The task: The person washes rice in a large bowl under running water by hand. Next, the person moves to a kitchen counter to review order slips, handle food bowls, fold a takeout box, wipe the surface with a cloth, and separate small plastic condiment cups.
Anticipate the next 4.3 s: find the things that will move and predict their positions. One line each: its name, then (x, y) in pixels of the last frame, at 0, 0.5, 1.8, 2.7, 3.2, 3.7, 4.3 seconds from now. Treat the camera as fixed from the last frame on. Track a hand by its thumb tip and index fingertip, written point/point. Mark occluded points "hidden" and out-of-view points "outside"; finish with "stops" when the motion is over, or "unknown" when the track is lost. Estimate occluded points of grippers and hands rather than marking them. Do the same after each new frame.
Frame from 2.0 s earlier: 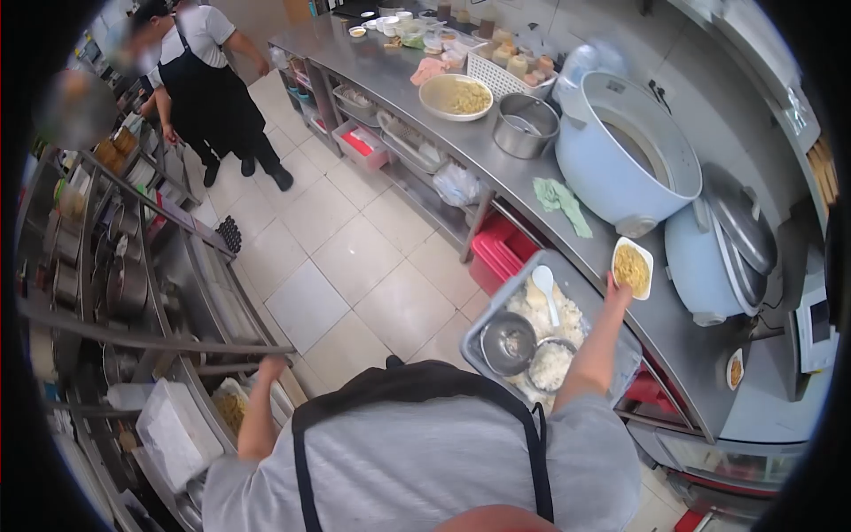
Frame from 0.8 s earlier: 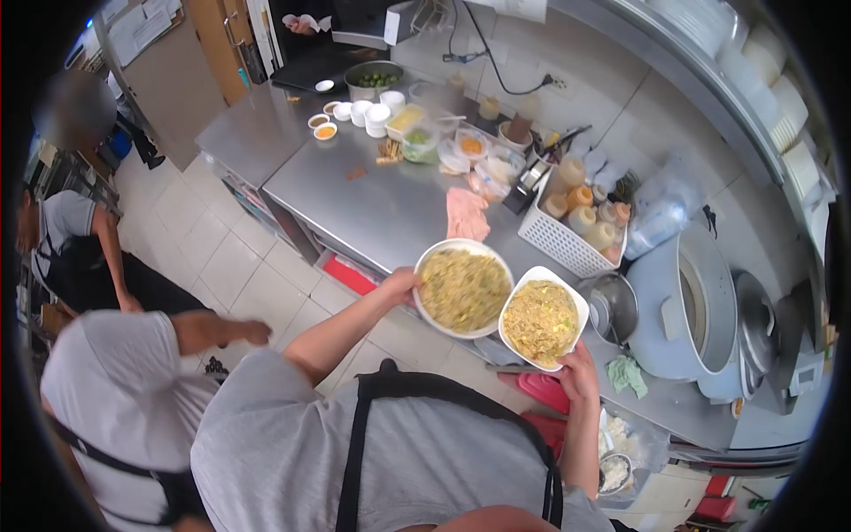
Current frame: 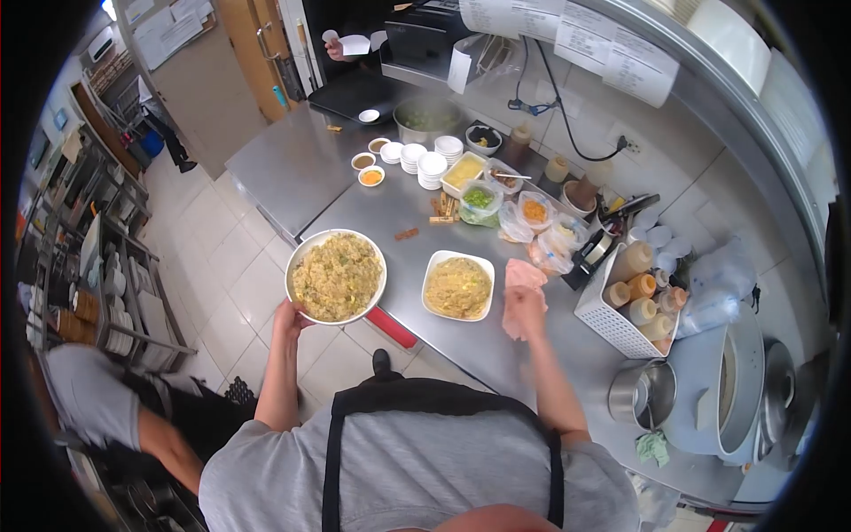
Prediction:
large round bowl of fried rice: (335, 277) (347, 224) (334, 238) (349, 217) (349, 217) (349, 217) (343, 212)
pink cloth: (523, 290) (516, 237) (375, 293) (409, 271) stops
brown wooden clothespin: (407, 234) (407, 234) (407, 234) (383, 194) (385, 177) (372, 177) (370, 180)
bunch of white order slips: (354, 45) (354, 45) (354, 45) (354, 45) (335, 81) (291, 70) (198, 120)
left hand: (303, 304)/(306, 291) (302, 238)/(315, 225) (296, 251)/(310, 243) (293, 87)/(315, 98) (308, 69)/(310, 43) (287, 64)/(278, 54) (202, 117)/(195, 114)
right hand: (505, 298)/(508, 287) (515, 246)/(510, 239) (378, 271)/(370, 272) (392, 189)/(402, 183) (399, 180)/(407, 177) (393, 180)/(402, 179) (373, 230)/(379, 229)

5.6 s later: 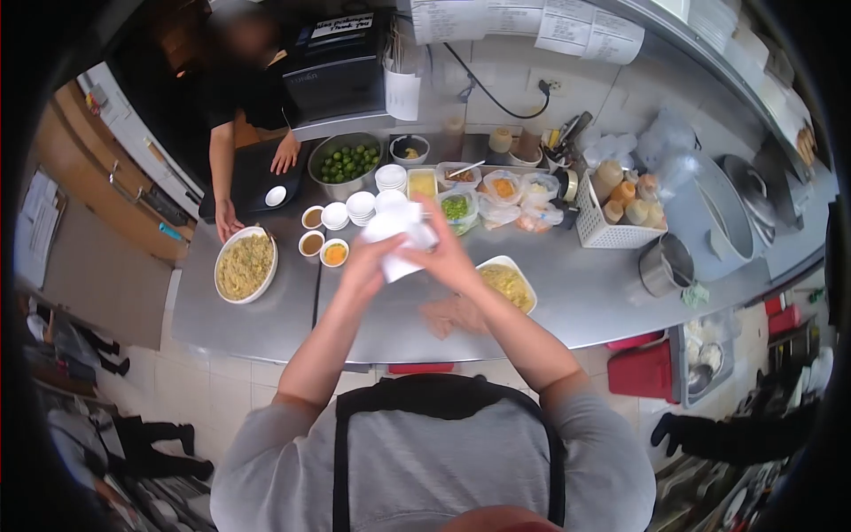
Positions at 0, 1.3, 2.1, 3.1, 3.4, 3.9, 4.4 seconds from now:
bunch of white order slips: (403, 239) (605, 264) (559, 210) (596, 184) (541, 195) (572, 210) (599, 220)
single white order slip: hidden hidden hidden (527, 185) (525, 223) (538, 201) (542, 213)
left hand: (402, 232)/(400, 213) (405, 42)/(416, 37) (542, 179)/(540, 173) (519, 172)/(520, 155) (533, 177)/(538, 185) (545, 202)/(541, 197) (546, 198)/(543, 193)
right hand: (403, 245)/(416, 192) (614, 270)/(622, 253) (580, 205)/(585, 179) (615, 205)/(617, 190) (553, 242)/(553, 231) (589, 211)/(593, 203) (621, 212)/(618, 205)

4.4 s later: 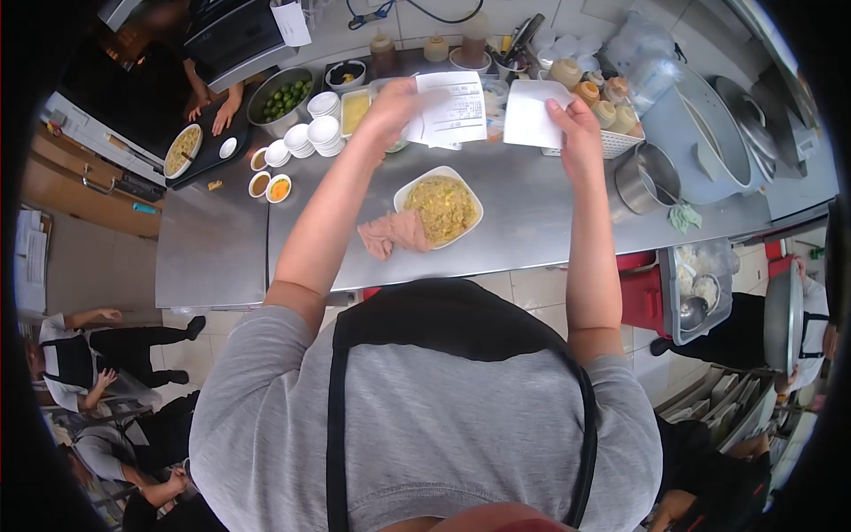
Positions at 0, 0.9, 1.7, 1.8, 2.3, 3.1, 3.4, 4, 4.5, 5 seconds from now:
bunch of white order slips: (536, 113) (479, 170) (538, 129) (547, 130) (581, 133) (530, 84) (497, 118) (508, 176) (538, 213) (576, 262)
single white order slip: (448, 106) (437, 131) (447, 78) (476, 68) outside hidden hidden hidden hidden hidden
left hand: (447, 88)/(449, 86) (448, 113)/(464, 68) (429, 83)/(424, 42) (455, 64)/(461, 34) outside (524, 110)/(521, 95) (478, 103)/(484, 98) (502, 147)/(514, 136) (521, 200)/(543, 170) (577, 251)/(577, 255)
right hand: (552, 96)/(550, 90) (488, 151)/(483, 141) (554, 134)/(556, 124) (564, 137)/(566, 127) (598, 136)/(600, 129) (526, 126)/(528, 106) (522, 119)/(540, 91) (534, 193)/(534, 185) (554, 239)/(551, 235) (567, 288)/(577, 272)

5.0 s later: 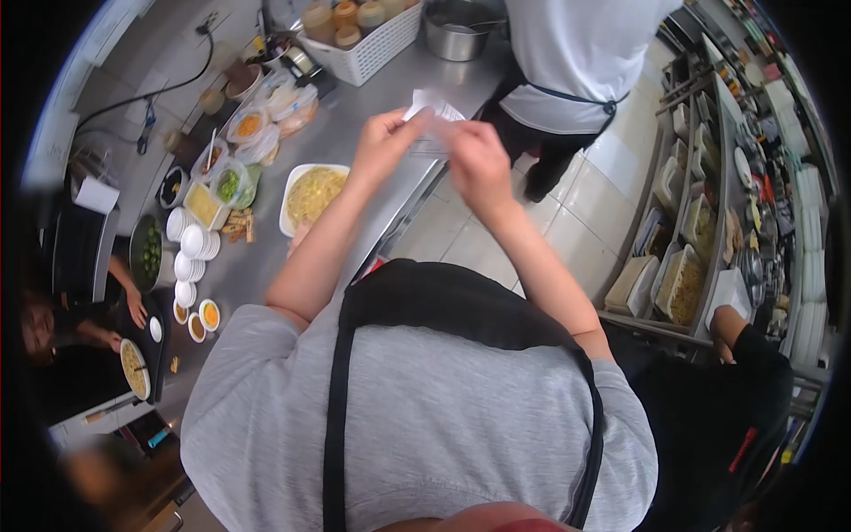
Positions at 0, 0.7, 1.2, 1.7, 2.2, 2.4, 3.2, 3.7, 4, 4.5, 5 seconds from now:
bunch of white order slips: (433, 122) (676, 159) (721, 150) (754, 166) hidden hidden (768, 219) (674, 382) (470, 485) (308, 406) (335, 165)
left hand: (425, 114)/(432, 118) (639, 104)/(640, 89) (712, 126)/(720, 104) (747, 150)/(750, 137) (724, 172)/(726, 167) (730, 180)/(731, 176) (735, 184)/(734, 192) (680, 356)/(693, 375) (494, 489)/outside (323, 421)/(303, 423) (344, 183)/(332, 158)
right hand: (448, 147)/(438, 128) (677, 165)/(679, 160) (729, 164)/(729, 164) (760, 171)/(759, 170) unknown

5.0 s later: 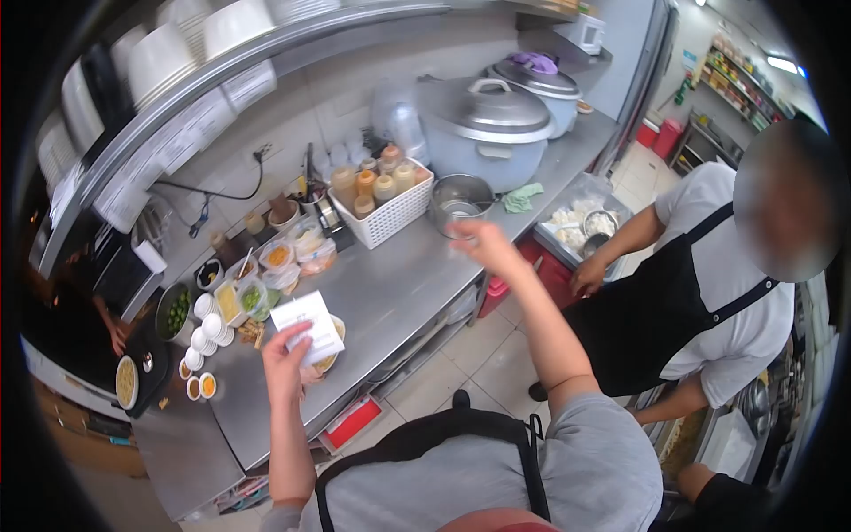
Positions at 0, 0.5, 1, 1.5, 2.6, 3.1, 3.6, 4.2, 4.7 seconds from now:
bunch of white order slips: (307, 329) (337, 196) (302, 94) outside outside outside outside stops
left hand: (311, 342)/(306, 323) (335, 198)/(328, 181) (292, 101)/(294, 89) outside outside outside stops
right hand: (455, 243)/(452, 225) (556, 171)/(557, 160) (576, 141)/(579, 133) (590, 29)/(589, 26) outside outside (545, 2)/outside outside outside

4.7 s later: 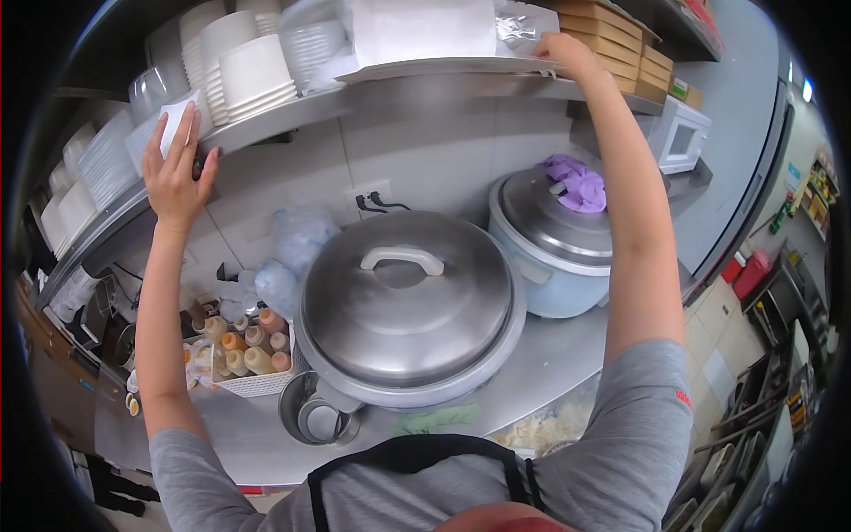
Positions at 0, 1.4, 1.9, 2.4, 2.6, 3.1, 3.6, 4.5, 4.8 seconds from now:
bunch of white order slips: (174, 125) (176, 129) (159, 264) (173, 365) (165, 404) hidden hidden hidden hidden
stack of white foil-lined takeout boxes: (445, 35) (630, 54) (683, 159) (183, 492) (188, 472) (177, 496) (166, 524) hidden hidden
left hand: (210, 142)/(200, 109) (208, 142)/(200, 112) (195, 164)/(185, 135) (160, 372)/(178, 359) (139, 402)/(163, 402) (131, 491)/(137, 473) unknown
right hand: (538, 57)/(543, 49) (709, 22)/(709, 15) unknown

